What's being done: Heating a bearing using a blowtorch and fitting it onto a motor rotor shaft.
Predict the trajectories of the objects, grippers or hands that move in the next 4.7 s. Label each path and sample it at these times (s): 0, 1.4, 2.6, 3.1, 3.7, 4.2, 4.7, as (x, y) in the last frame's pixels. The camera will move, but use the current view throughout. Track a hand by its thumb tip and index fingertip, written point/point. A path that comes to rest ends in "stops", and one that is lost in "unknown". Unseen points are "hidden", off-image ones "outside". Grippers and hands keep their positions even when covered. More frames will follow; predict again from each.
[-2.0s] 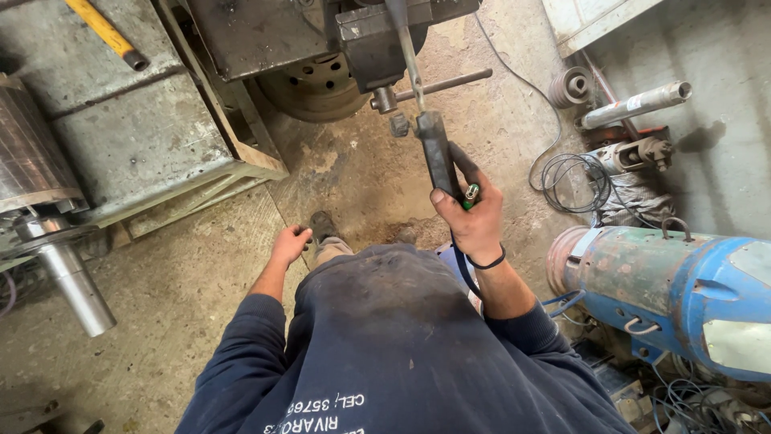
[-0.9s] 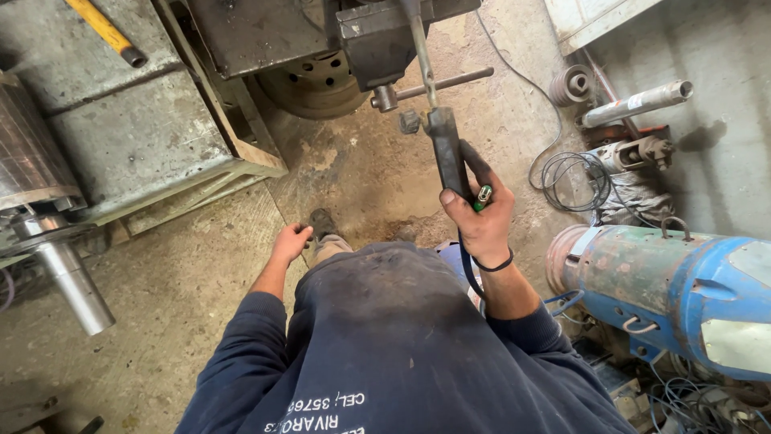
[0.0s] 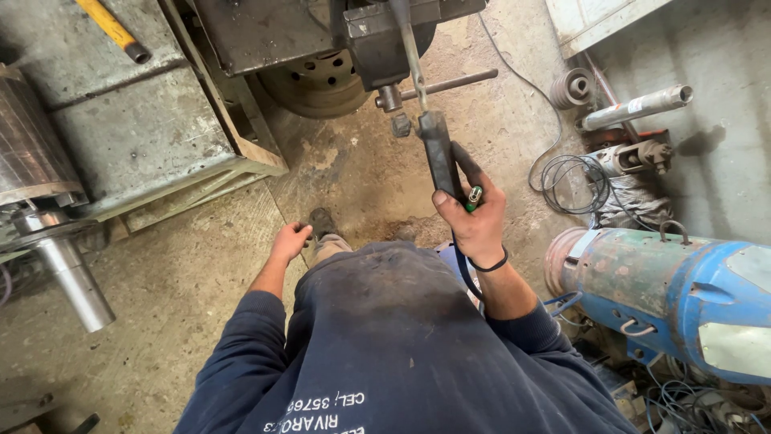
blowtorch with black handle: (432, 129) (436, 127) (447, 125) (437, 128) (437, 129) (448, 125) (446, 128)

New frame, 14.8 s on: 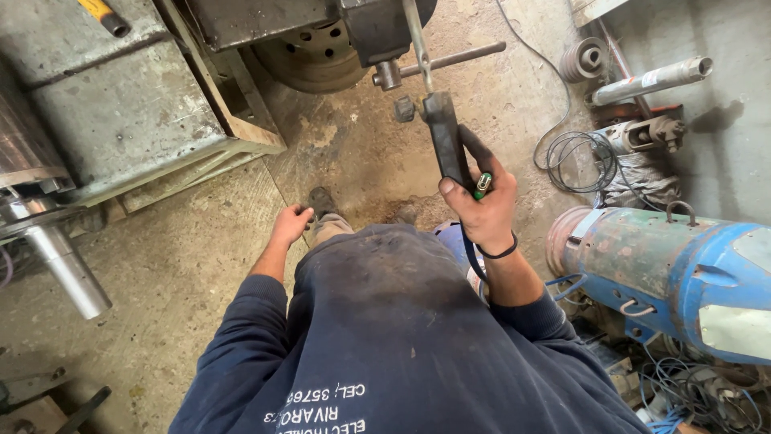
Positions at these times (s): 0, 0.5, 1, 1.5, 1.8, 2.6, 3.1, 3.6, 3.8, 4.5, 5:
right hand: (445, 182)/(463, 134) (449, 184)/(466, 135) (454, 181)/(474, 132) (451, 177)/(472, 130) (446, 177)/(465, 131) (452, 176)/(472, 127) (452, 172)/(475, 124) (444, 176)/(465, 128) (444, 177)/(464, 129) (450, 176)/(473, 127) (452, 175)/(475, 128)

